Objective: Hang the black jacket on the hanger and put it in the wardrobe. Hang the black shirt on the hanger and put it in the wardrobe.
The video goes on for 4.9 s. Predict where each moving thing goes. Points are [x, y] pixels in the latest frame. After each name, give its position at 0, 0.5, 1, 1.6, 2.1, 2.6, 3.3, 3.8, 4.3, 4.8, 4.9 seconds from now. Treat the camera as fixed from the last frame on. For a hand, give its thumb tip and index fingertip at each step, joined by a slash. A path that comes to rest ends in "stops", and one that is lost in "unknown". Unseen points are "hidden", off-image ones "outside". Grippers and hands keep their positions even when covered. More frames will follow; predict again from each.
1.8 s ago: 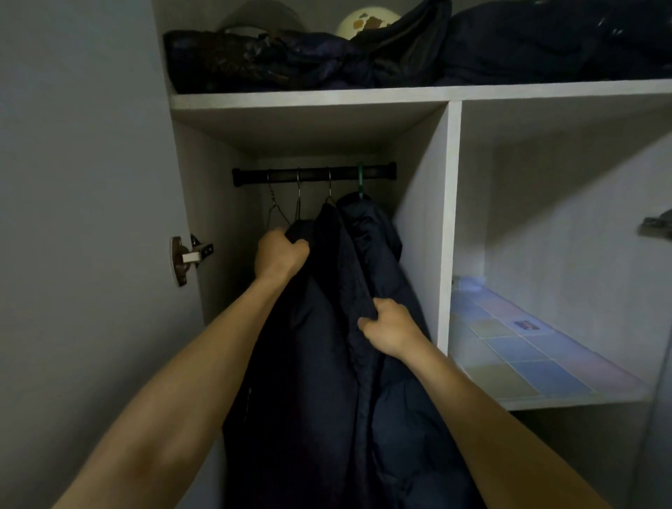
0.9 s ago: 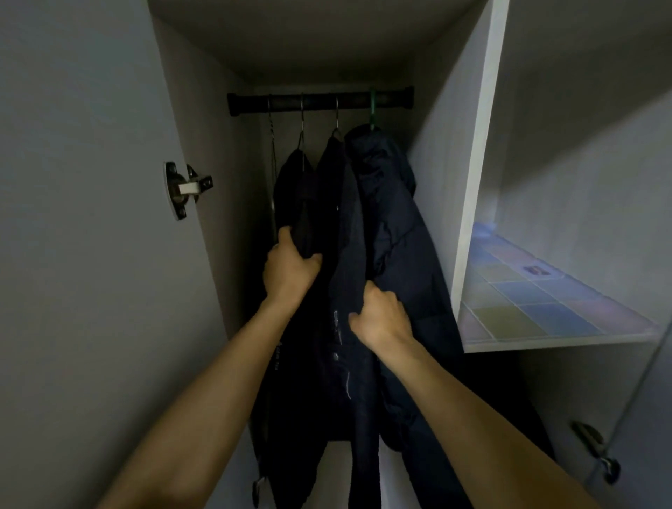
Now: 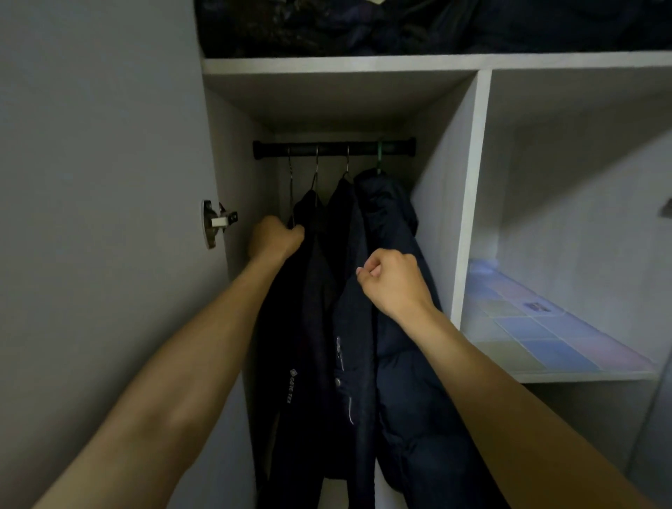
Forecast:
wire hanger: [291, 205] [276, 191] [317, 256] outside outside hidden hidden hidden hidden hidden hidden
left hand: [300, 227]/[290, 242] [299, 201]/[299, 210] [380, 276]/[367, 293] outside outside unknown
right hand: [359, 266]/[365, 274] [374, 265]/[377, 278] [399, 329]/[403, 320] outside unknown

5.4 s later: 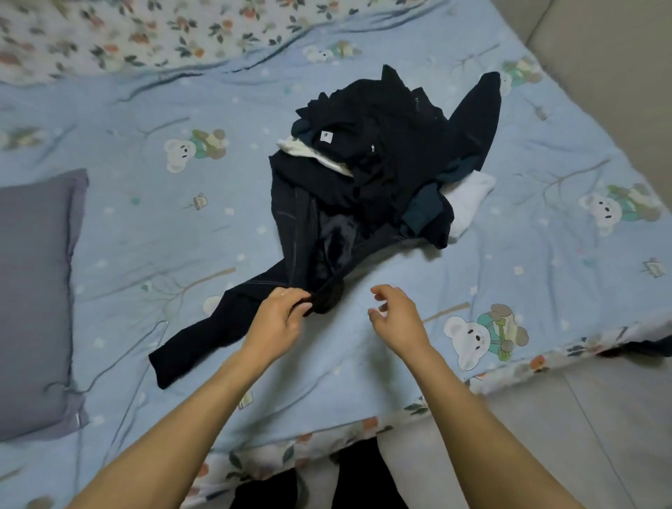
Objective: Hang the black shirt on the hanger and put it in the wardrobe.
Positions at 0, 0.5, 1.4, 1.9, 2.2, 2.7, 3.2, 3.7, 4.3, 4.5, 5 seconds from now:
black jacket with light stitching: [320, 241] [283, 272] [321, 152] [281, 95] [164, 189] [158, 399] [211, 434] [306, 473] [295, 468] [284, 447] [269, 380]
left hand: [304, 301]/[310, 304] [226, 302]/[237, 303] outside unknown
right hand: [372, 309]/[373, 287] [311, 280]/[309, 250] outside unknown

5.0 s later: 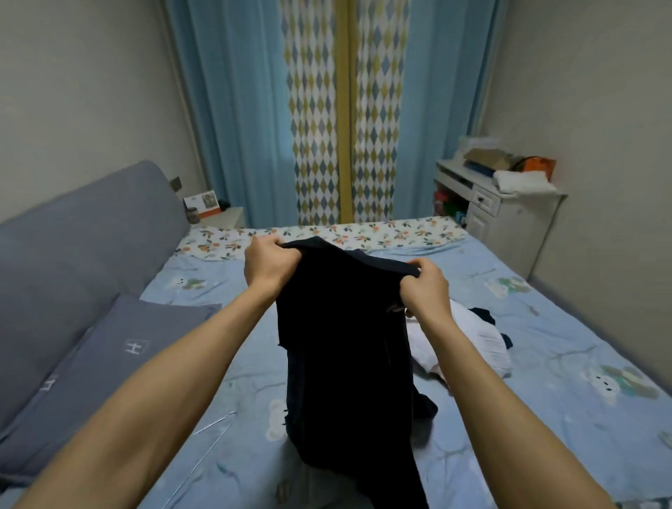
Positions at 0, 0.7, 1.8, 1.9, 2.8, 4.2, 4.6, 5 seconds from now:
black jacket with light stitching: [346, 362] [359, 415] [355, 448] [350, 456] [347, 440] outside outside outside
left hand: [285, 254]/[281, 256] [315, 318]/[312, 313] [321, 372]/[325, 364] [307, 388]/[321, 373] [280, 362]/[287, 361] [309, 439]/[299, 467] outside outside
right hand: [412, 282]/[398, 269] [398, 303]/[386, 301] [399, 381]/[389, 377] [403, 384]/[384, 369] [366, 360]/[368, 361] [463, 423]/[482, 436] outside outside/[491, 503]

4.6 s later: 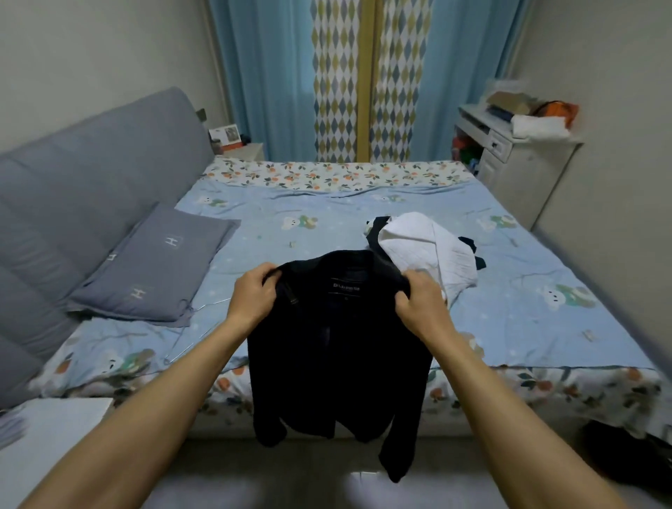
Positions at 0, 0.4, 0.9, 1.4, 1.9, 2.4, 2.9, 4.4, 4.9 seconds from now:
wire hanger: [202, 323] [202, 323] [202, 323] [202, 323] [202, 323] [206, 327] [225, 316] [288, 294] [314, 281]
black jacket with light stitching: [338, 352] [323, 347] [314, 323] [308, 276] [306, 310] [306, 310] [306, 310] [310, 294] [318, 290]
left hand: [276, 272]/[281, 278] [257, 270]/[265, 267] [262, 234]/[265, 236] [273, 196]/[276, 201] [274, 247]/[275, 248] [237, 308]/[229, 293] [243, 294]/[244, 279] [300, 287]/[297, 264] [320, 278]/[314, 255]
right hand: [401, 293]/[403, 292] [392, 278]/[387, 273] [346, 232]/[344, 235] [331, 194]/[335, 200] [310, 242]/[311, 243] [269, 277]/[267, 278] [270, 272]/[269, 275] [330, 273]/[330, 274] [331, 277]/[338, 255]

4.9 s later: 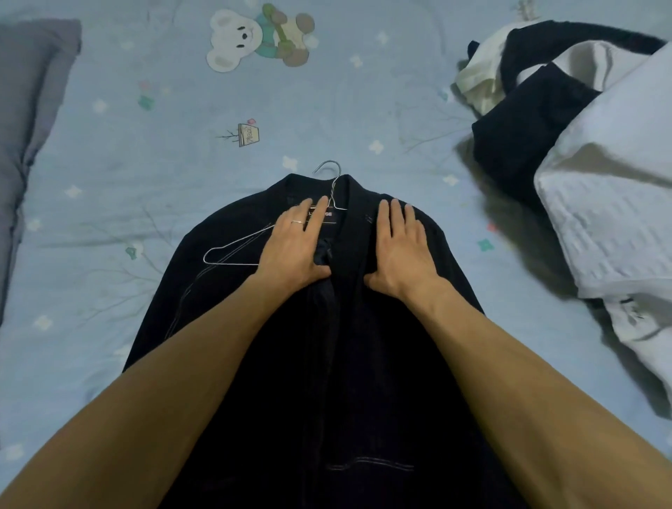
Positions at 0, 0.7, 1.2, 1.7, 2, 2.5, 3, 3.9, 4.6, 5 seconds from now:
wire hanger: [315, 233] [313, 228] [320, 234] [328, 223] [328, 224] [313, 271] [308, 469] hidden hidden hidden
black jacket with light stitching: [331, 346] [310, 346] [306, 354] [318, 346] [320, 345] [318, 505] hidden hidden hidden hidden
left hand: [333, 268]/[315, 196] [258, 255]/[245, 267] [227, 238]/[218, 254] [299, 242]/[282, 210] [299, 225]/[291, 211] [250, 300]/[228, 225] unknown
right hand: [363, 274]/[387, 202] [310, 251]/[296, 202] [320, 258]/[302, 206] [354, 242]/[379, 196] [361, 242]/[376, 227] [378, 311]/[378, 298] unknown

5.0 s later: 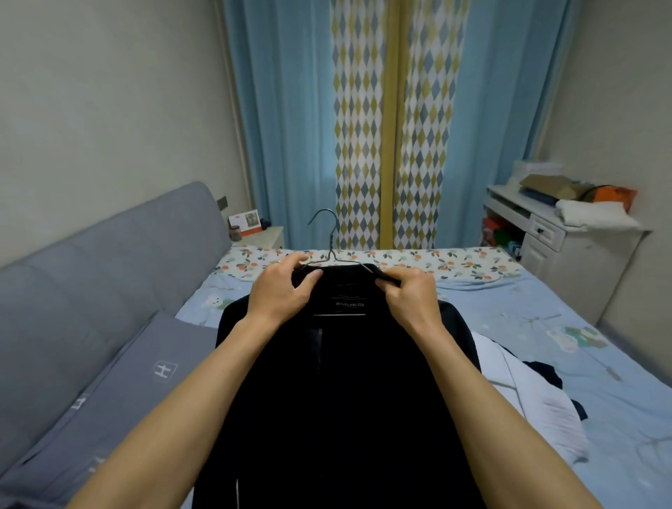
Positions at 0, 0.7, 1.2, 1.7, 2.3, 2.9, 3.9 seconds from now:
wire hanger: [334, 281] [299, 274] [248, 291] [200, 305] [1, 391] hidden hidden
black jacket with light stitching: [338, 388] [317, 360] [276, 388] [221, 407] [146, 476] outside hidden
left hand: [313, 267]/[310, 263] [266, 253]/[268, 255] [227, 273]/[231, 279] [177, 283]/[180, 291] outside unknown
right hand: [379, 280]/[376, 277] [345, 268]/[345, 272] [300, 272]/[308, 287] [240, 280]/[247, 295] [120, 332]/[157, 336] outside unknown

